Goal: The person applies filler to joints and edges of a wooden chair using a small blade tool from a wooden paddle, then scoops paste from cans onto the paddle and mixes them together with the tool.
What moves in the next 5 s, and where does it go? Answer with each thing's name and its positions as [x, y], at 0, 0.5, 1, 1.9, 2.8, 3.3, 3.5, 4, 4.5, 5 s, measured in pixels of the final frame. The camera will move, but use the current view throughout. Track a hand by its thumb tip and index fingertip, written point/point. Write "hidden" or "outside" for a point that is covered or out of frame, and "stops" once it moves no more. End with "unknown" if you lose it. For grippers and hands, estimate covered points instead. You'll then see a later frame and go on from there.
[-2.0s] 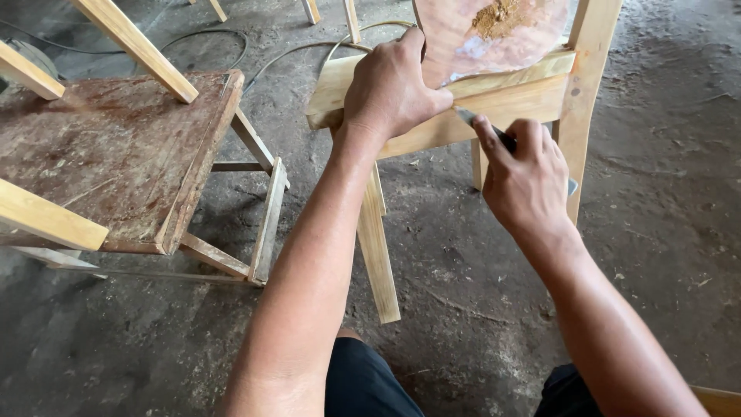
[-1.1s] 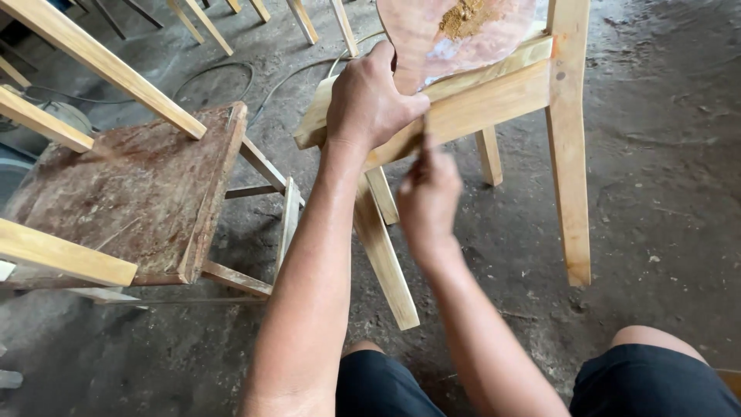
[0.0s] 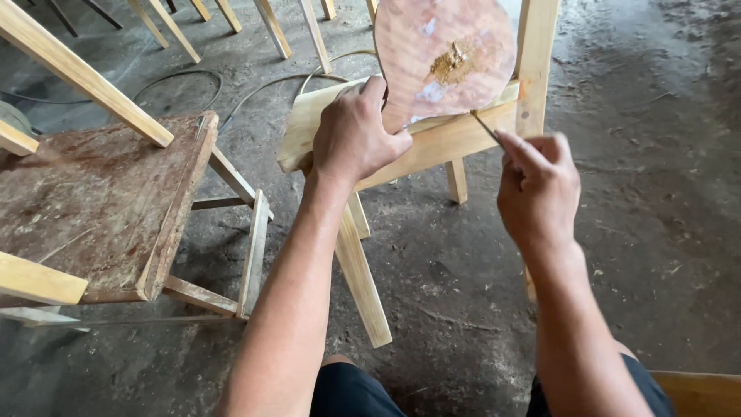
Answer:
round wooden paddle: [441, 60] [441, 62] [444, 64] [436, 63] [437, 60] [436, 56] [442, 60] [458, 122] [434, 242] [236, 192]
small dark-handled blade: [489, 130] [467, 77] [475, 126] [503, 117] [498, 115] [505, 131] [457, 152] [514, 250] [560, 269] [644, 303]
left hand: [400, 127]/[383, 105] [405, 139]/[385, 112] [403, 135]/[388, 114] [396, 119]/[378, 96] [398, 122]/[379, 100] [399, 125]/[380, 106] [404, 132]/[383, 111] [424, 202]/[406, 183] [432, 311]/[411, 300] [227, 309]/[204, 300]
right hand: [511, 157]/[497, 134] [493, 95]/[477, 75] [497, 139]/[484, 127] [520, 130]/[495, 119] [514, 118]/[516, 123] [508, 150]/[511, 132] [456, 175]/[456, 152] [535, 269]/[529, 249] unknown

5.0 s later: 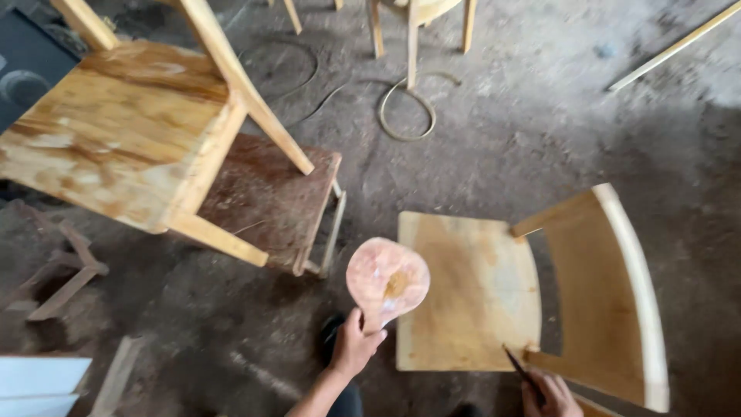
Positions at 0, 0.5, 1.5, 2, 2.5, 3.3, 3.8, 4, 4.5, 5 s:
round wooden paddle: [387, 280] [284, 239] [374, 35] outside outside outside outside outside outside outside
small dark-handled blade: [520, 368] [364, 269] [441, 4] outside outside outside outside outside outside outside
left hand: [384, 331]/[371, 322] [252, 282]/[244, 266] [372, 53]/[363, 51] outside outside outside outside outside outside outside
right hand: [526, 379]/[530, 368] [368, 277]/[373, 269] [454, 17]/[450, 10] outside outside outside outside outside outside outside

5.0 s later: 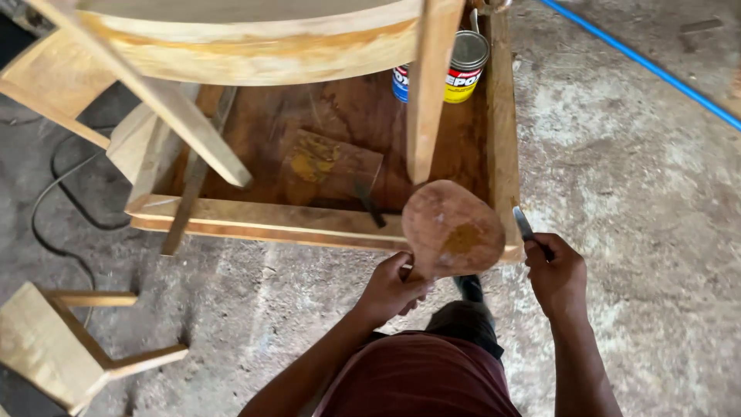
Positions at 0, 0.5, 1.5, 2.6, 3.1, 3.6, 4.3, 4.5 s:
round wooden paddle: [450, 229] [489, 209] stops
small dark-handled blade: [526, 228] [543, 195] [577, 94] [490, 78] [476, 92] [483, 90] [491, 87] [502, 89]
round metal lid of yellow can: [467, 50] [467, 50] [485, 71] [488, 135] [477, 135] [476, 143] [494, 137] [504, 136]
left hand: [429, 284]/[422, 271] [477, 239]/[452, 220] [500, 95]/[475, 41] [509, 151]/[477, 111] [499, 143]/[477, 111] [497, 151]/[476, 114] [513, 157]/[473, 107] [532, 152]/[480, 106]
right hand: [528, 243]/[528, 239] [558, 200]/[557, 194] [592, 99]/[586, 96] [509, 61]/[494, 63] [489, 80]/[488, 80] [488, 96]/[487, 99] [510, 79]/[506, 73] [519, 87]/[511, 82]

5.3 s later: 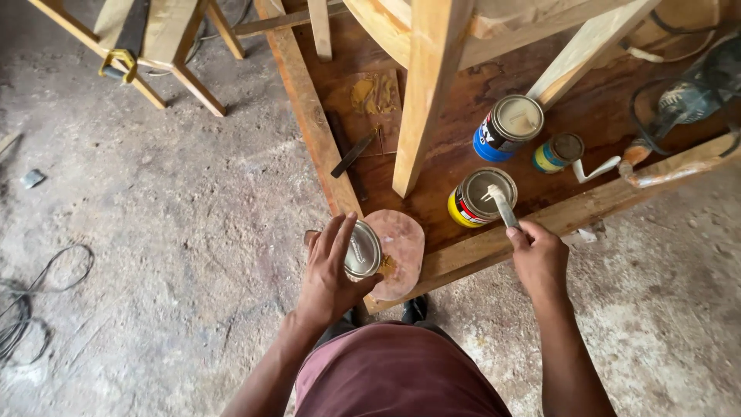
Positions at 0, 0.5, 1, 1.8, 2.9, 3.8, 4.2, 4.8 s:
small dark-handled blade: [505, 211] [471, 231] [399, 273] [420, 272] hidden hidden [499, 206] [513, 214]
round metal lid of yellow can: [360, 249] [299, 254] [313, 248] [314, 249] [447, 214] [444, 227] [441, 225] [387, 224]
left hand: [378, 281]/[350, 214] [319, 285]/[290, 220] [322, 281]/[313, 215] [327, 281]/[314, 215] [439, 235]/[466, 194] [438, 235]/[463, 189] [434, 252]/[463, 189] [398, 267]/[388, 179]
right hand: [509, 230]/[516, 225] [467, 253]/[473, 241] [412, 301]/[408, 278] [438, 302]/[426, 277] [490, 195]/[494, 193] [492, 199]/[487, 203] [517, 209]/[514, 206] [519, 231]/[525, 225]

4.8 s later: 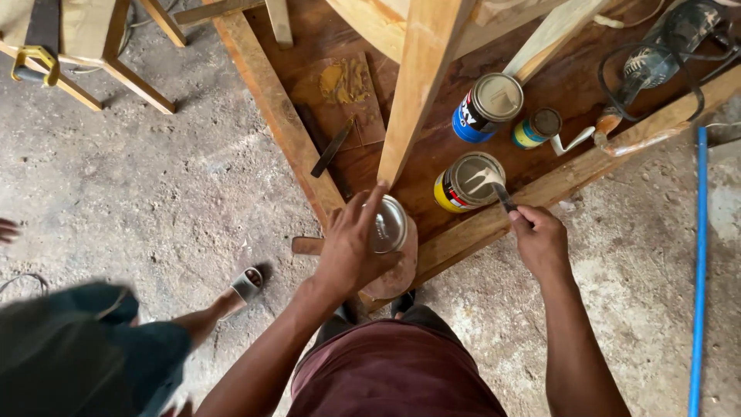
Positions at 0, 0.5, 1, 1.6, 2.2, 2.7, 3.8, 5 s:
round wooden paddle: [399, 269] [399, 269] [399, 269] [399, 269] [399, 269] [399, 269] [399, 269] [390, 239]
small dark-handled blade: [504, 197] [500, 204] [498, 204] [409, 257] [421, 264] [420, 252] [587, 166] [443, 209]
round metal lid of yellow can: [386, 225] [344, 257] [340, 284] [342, 315] [332, 260] [337, 238] [493, 167] [460, 143]
left hand: [401, 267]/[382, 179] [366, 287]/[328, 217] [370, 311]/[317, 251] [374, 336]/[317, 284] [359, 282]/[310, 229] [360, 257]/[316, 210] [486, 200]/[500, 143] [336, 258]/[341, 254]
right hand: [512, 214]/[516, 206] [504, 221]/[511, 210] [498, 226]/[502, 214] [433, 274]/[420, 260] [442, 285]/[425, 266] [448, 271]/[426, 254] [605, 186]/[597, 169] [470, 192]/[456, 194]

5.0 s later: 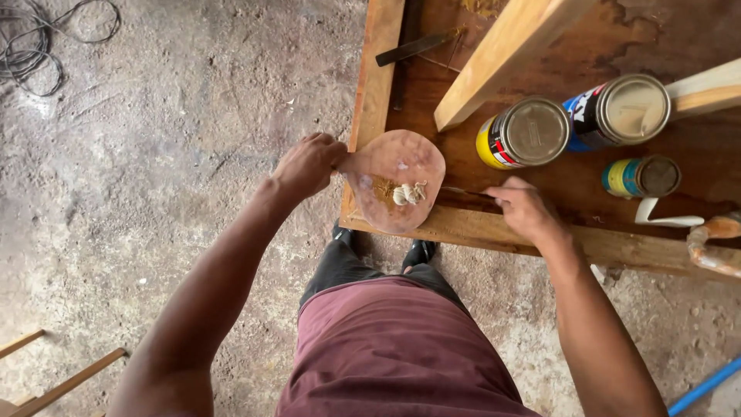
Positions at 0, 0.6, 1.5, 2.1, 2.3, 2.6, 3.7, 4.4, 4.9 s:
round wooden paddle: [396, 180] [402, 199] [402, 201] [398, 189] stops
small dark-handled blade: [469, 192] [449, 214] [445, 208] [560, 224] [610, 251] [618, 275] [637, 249] hidden hidden
yellow epoxy can: [520, 136] [520, 136] [520, 136] [520, 136] [530, 134] [523, 84] [523, 102] stops
blue epoxy can: [613, 115] [613, 115] [613, 115] [613, 115] [613, 115] [613, 115] [558, 193] [540, 195] [540, 195]
round metal lid of yellow can: [537, 131] [537, 131] [537, 131] [537, 131] [542, 129] [537, 78] [536, 91] stops
cream-stained metal lid of blue can: [634, 109] [634, 109] [634, 109] [634, 109] [634, 109] [634, 109] [572, 181] [502, 178] [493, 177]
left hand: [337, 162]/[345, 161] [347, 205]/[352, 196] [347, 211]/[353, 191] [481, 217]/[495, 161] [532, 169]/[570, 112] [553, 119]/[572, 52] [561, 212]/[579, 151] [497, 209]/[525, 180] [499, 206]/[520, 186]
right hand: [507, 196]/[492, 188] [478, 233]/[468, 217] [469, 224]/[457, 208] [566, 255]/[573, 238] [612, 283]/[620, 267] [620, 306]/[627, 293] [635, 268]/[652, 251] [572, 193]/[571, 192] [549, 196]/[546, 200]

